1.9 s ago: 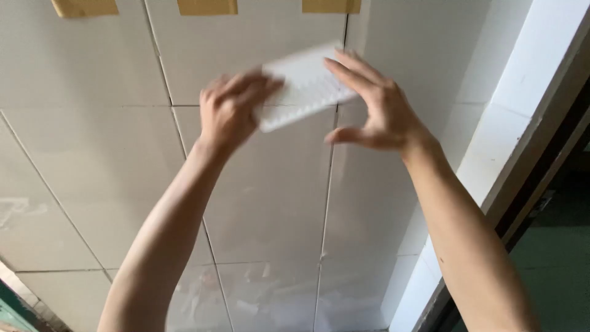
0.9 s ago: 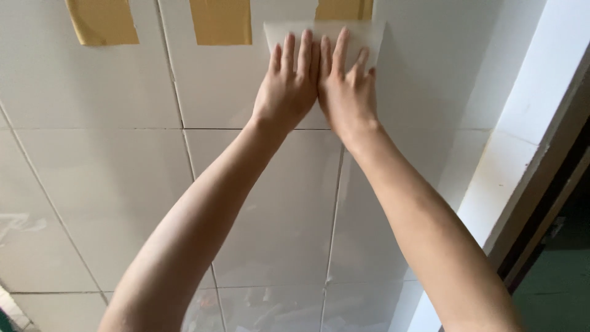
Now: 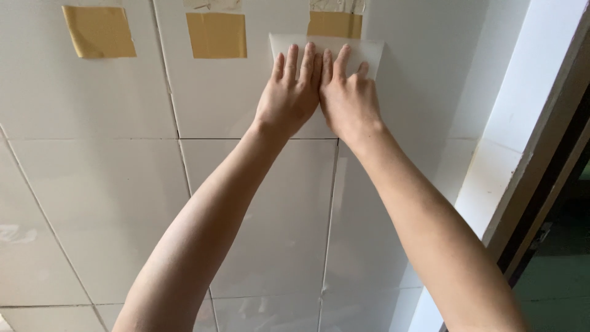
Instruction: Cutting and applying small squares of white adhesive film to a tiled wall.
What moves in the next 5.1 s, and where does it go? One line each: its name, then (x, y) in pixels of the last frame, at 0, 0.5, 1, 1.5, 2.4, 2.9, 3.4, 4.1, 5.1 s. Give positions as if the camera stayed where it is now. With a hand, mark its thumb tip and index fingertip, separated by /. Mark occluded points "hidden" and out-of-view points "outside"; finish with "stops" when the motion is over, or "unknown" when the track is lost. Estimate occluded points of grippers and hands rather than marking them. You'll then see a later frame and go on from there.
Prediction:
white slotted plastic scraper: (325, 65) (331, 37) (326, 41) (329, 45) (333, 51) (326, 44) (311, 61) (235, 86) outside
left hand: (315, 77)/(322, 49) (319, 38)/(321, 18) (311, 61)/(315, 32) (326, 37)/(325, 6) unknown
right hand: (339, 88)/(334, 46) (339, 64)/(337, 15) (331, 75)/(326, 31) (338, 54)/(335, 23) (348, 66)/(341, 29) (357, 72)/(344, 28) (329, 96)/(376, 44) (334, 107)/(379, 46) (337, 108)/(350, 63)

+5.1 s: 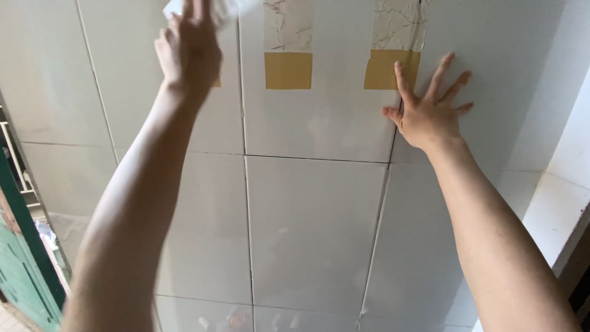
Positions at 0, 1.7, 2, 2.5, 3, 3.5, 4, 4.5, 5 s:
white slotted plastic scraper: (210, 7) (352, 255) (366, 272) (347, 277) outside (296, 274) (258, 187) (272, 171) (277, 173)
marble-patterned white film square: hidden outside outside outside (247, 187) (203, 65) (197, 62) (223, 61) (222, 58)
left hand: (209, 33)/(210, 1) (319, 256)/(328, 246) outside outside (243, 185)/(236, 167) (203, 76)/(194, 46) (217, 68)/(187, 40) (209, 69)/(210, 42) (204, 54)/(196, 25)
right hand: (384, 108)/(400, 64) (355, 263)/(357, 245) (353, 281)/(354, 268) (351, 271)/(352, 273) outside/(361, 328) (261, 213)/(270, 222) (230, 153)/(221, 101) (242, 135)/(235, 92) (250, 136)/(240, 88)

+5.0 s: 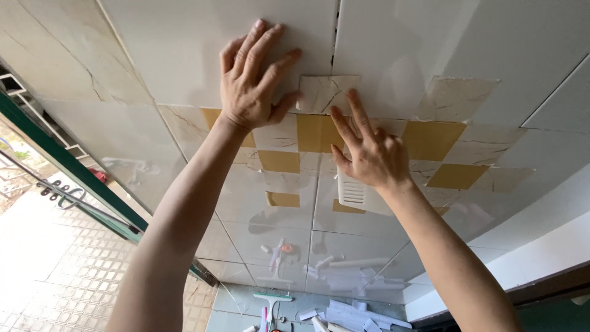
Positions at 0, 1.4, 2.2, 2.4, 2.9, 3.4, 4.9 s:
white slotted plastic scraper: (363, 189) (371, 199) (347, 162) (345, 156) (342, 172) (412, 273) outside
marble-patterned white film square: (328, 95) (332, 99) (339, 112) (337, 110) (335, 113) (349, 186) (349, 308)
left hand: (311, 90)/(299, 49) (315, 80)/(301, 53) (324, 93)/(308, 73) (326, 90)/(310, 70) (324, 91)/(311, 67) (335, 190)/(317, 200) outside/(310, 315)
right hand: (333, 140)/(333, 104) (335, 148)/(336, 114) (339, 109)/(366, 86) (342, 108)/(362, 95) (340, 110)/(364, 118) (373, 175)/(383, 180) (349, 304)/(349, 304)

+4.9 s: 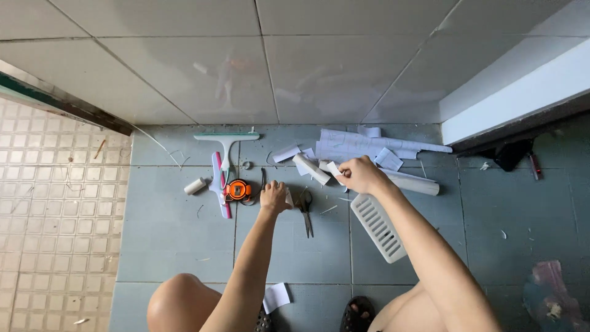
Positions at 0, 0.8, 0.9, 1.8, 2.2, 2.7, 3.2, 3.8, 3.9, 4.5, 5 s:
white slotted plastic scraper: (380, 226) outside outside hidden hidden hidden hidden hidden hidden hidden hidden
marble-patterned white film square: (336, 172) (338, 203) (338, 203) (338, 203) hidden hidden hidden hidden hidden hidden hidden
marble-patterned white film square: (286, 197) (318, 198) (322, 235) hidden hidden hidden hidden hidden hidden hidden hidden
left hand: (292, 207)/(281, 186) (269, 249)/(335, 186) unknown
right hand: (340, 178)/(339, 177) (362, 165)/(360, 140) (407, 192)/(421, 157) unknown

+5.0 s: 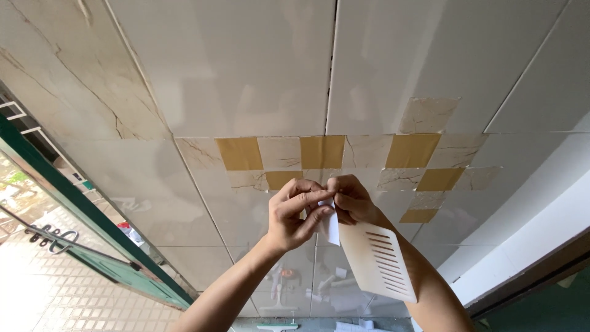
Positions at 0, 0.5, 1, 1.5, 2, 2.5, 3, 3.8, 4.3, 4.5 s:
white slotted plastic scraper: (377, 261) (379, 261) (381, 264) (382, 265) (349, 261) (267, 257) (250, 261) (254, 258) (259, 254) (258, 253)
marble-patterned white film square: (328, 224) (333, 233) (334, 239) (328, 242) (294, 252) (221, 247) (209, 249) (209, 246) (211, 243) (212, 243)
left hand: (330, 204)/(334, 192) (334, 213)/(336, 200) (336, 220)/(338, 211) (329, 219)/(329, 218) (297, 231)/(294, 232) (222, 229)/(220, 230) (208, 231)/(207, 231) (212, 228)/(211, 231) (212, 223)/(214, 224) (213, 225)/(213, 225)
right hand: (338, 198)/(330, 196) (341, 211)/(337, 210) (344, 215)/(339, 212) (332, 221)/(329, 219) (304, 236)/(307, 235) (230, 235)/(239, 232) (219, 237)/(230, 233) (221, 233)/(227, 235) (227, 232)/(235, 230) (227, 232)/(235, 231)

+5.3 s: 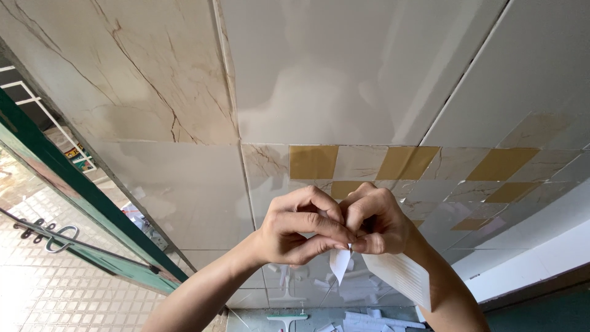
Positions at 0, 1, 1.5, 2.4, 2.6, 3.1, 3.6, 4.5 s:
white slotted plastic scraper: (399, 277) (407, 272) (423, 263) (428, 272) (398, 280) (378, 218) (360, 200) (352, 188)
marble-patterned white film square: (340, 264) (337, 234) (350, 215) (343, 198) (332, 184) (313, 118) (327, 113) (328, 106)
white backing paper square: hidden (332, 243) (319, 223) hidden hidden hidden hidden hidden
left hand: (345, 243)/(346, 241) (331, 216)/(332, 225) (290, 195)/(286, 203) (330, 273)/(317, 193) (331, 204)/(337, 190) (311, 127)/(308, 111) (300, 126)/(297, 111) (303, 120)/(290, 101)
right hand: (352, 250)/(356, 245) (350, 220)/(360, 222) (374, 204)/(382, 207) (382, 187)/(381, 196) (355, 192)/(359, 201) (334, 120)/(339, 119) (344, 115)/(353, 115) (340, 110)/(365, 109)

